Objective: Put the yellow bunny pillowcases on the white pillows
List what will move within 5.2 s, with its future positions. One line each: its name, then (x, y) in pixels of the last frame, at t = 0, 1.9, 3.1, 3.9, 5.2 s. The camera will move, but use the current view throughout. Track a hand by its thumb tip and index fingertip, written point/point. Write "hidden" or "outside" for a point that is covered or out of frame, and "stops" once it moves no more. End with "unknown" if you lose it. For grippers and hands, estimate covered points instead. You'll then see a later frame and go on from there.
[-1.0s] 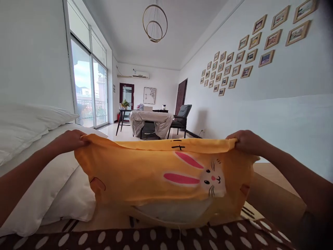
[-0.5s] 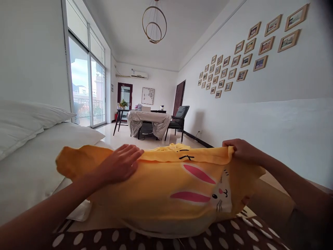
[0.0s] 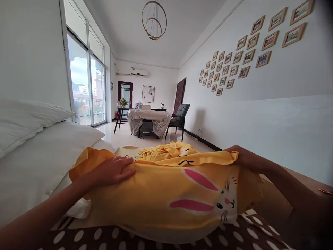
yellow bunny pillowcase: (166, 194) (159, 194) (159, 209) (157, 205) (158, 230)
white pillow: (169, 234) (182, 242) outside outside outside
left hand: (135, 170)/(132, 169) (113, 148)/(108, 154) (116, 156)/(117, 165) (117, 146)/(114, 147) (147, 195)/(146, 191)
right hand: (221, 161)/(225, 167) (229, 164)/(231, 170) (224, 166)/(214, 171) (215, 160)/(220, 162) (194, 178)/(197, 181)

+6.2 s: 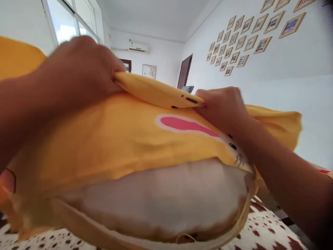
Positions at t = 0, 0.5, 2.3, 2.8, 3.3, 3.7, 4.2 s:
yellow bunny pillowcase: (146, 135) (142, 151) (143, 197) (141, 200) (143, 195) (141, 167) (138, 164)
white pillow: (156, 201) (146, 170) (147, 167) (145, 172) (146, 173) (124, 176) (129, 173)
right hand: (191, 103)/(200, 106) (176, 135)/(175, 136) (225, 212)/(221, 218) (235, 219)/(230, 224) (208, 203)/(200, 188) (174, 184)/(174, 192) (181, 174)/(176, 171)

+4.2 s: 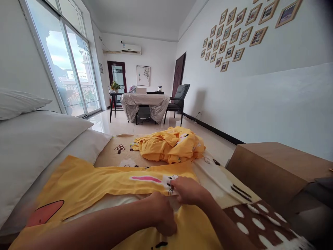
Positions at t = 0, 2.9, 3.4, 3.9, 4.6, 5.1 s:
white pillow: (112, 204) hidden hidden hidden (172, 212) (169, 215)
right hand: (180, 197)/(174, 193) (189, 173)/(186, 170) (194, 178)/(188, 175) (192, 175)/(187, 171) (194, 175)/(190, 170) (194, 174)/(188, 173)

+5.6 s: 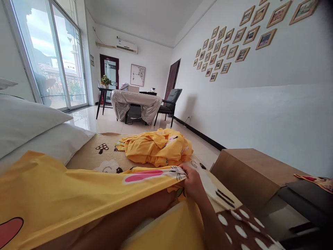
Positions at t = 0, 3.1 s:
left hand: (179, 197)/(181, 188) (175, 193)/(178, 182)

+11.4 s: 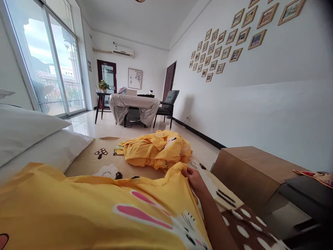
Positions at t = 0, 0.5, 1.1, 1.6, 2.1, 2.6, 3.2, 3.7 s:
yellow bunny pillowcase: (109, 212) (122, 206) (149, 212) (79, 205) outside outside outside (107, 217)
right hand: (182, 171)/(179, 170) (197, 165)/(196, 166) (243, 165)/(238, 176) (255, 86)/(256, 105) (258, 58)/(254, 76) (251, 31)/(256, 52) outside/(307, 37) (307, 18)/(280, 52)

